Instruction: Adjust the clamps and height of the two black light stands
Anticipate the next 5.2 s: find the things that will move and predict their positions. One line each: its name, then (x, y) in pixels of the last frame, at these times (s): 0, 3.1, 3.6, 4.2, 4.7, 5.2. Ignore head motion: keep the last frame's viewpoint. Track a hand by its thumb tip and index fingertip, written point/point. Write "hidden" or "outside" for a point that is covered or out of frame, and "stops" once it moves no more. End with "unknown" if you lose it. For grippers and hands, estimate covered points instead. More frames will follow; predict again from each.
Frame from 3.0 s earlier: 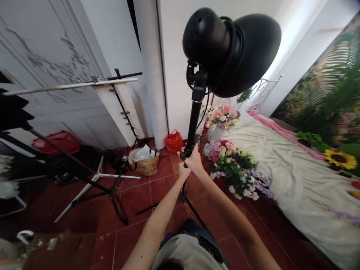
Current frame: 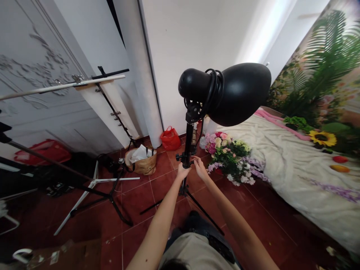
black light stand with dome lamp: (186, 157) (237, 208) hidden hidden hidden hidden
left hand: (192, 168)/(190, 166) (235, 221)/(238, 223) unknown
right hand: (196, 161)/(194, 158) outside unknown

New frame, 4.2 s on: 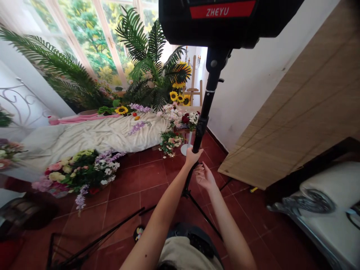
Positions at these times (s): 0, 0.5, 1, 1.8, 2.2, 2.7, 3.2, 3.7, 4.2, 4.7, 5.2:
black light stand with ZHEYU studio light: (201, 126) (201, 124) (200, 127) (200, 127) (201, 127) (201, 128) (202, 125) (197, 142) (195, 149) stops
left hand: (202, 150)/(198, 153) (202, 150)/(198, 153) (202, 150)/(197, 153) (201, 150)/(197, 154) (201, 150)/(197, 154) (202, 151)/(198, 154) (204, 159)/(197, 150) (199, 161)/(197, 158) (198, 160)/(197, 160) (202, 161)/(198, 160) (201, 157)/(198, 160)

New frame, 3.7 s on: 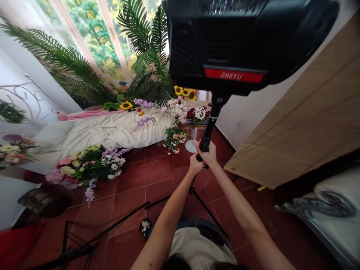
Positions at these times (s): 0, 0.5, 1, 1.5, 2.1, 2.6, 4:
black light stand with ZHEYU studio light: (205, 143) (203, 148) stops
right hand: (196, 144)/(200, 144) (197, 153)/(201, 147) (205, 173)/(208, 164) (210, 174)/(208, 166) (209, 170)/(210, 170) (212, 165)/(208, 174) (211, 166)/(209, 173)

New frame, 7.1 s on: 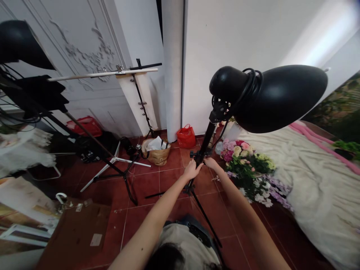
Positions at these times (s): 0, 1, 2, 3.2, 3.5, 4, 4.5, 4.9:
black light stand with dome lamp: (200, 155) (202, 157) (202, 159) (204, 148) (206, 140) (211, 129) (211, 131) (210, 132)
right hand: (202, 158)/(203, 164) (203, 158)/(205, 166) (208, 164)/(209, 157) (197, 157)/(197, 153) (199, 145)/(200, 144) (201, 133)/(203, 134) (212, 158)/(207, 155) (207, 161)/(203, 160)

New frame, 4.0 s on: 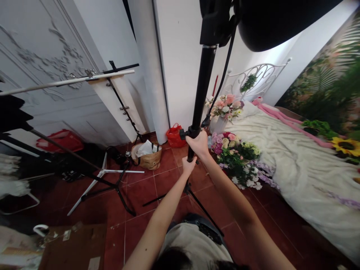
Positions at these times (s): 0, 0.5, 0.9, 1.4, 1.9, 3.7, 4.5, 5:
black light stand with dome lamp: (194, 133) (195, 134) (194, 135) (194, 135) (194, 135) (194, 135) (192, 139) (193, 143)
right hand: (187, 135)/(188, 136) (202, 158)/(196, 156) (198, 161)/(194, 161) (196, 158)/(196, 160) (198, 162)/(197, 163) unknown

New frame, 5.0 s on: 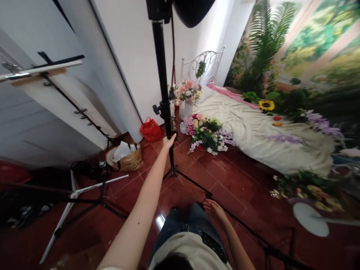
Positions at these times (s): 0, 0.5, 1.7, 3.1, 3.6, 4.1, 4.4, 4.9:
black light stand with dome lamp: (165, 110) (159, 102) (255, 213) stops
left hand: (176, 135)/(174, 138) (180, 149)/(175, 148) unknown
right hand: (210, 202)/(207, 201) (244, 223)/(242, 224) outside outside unknown

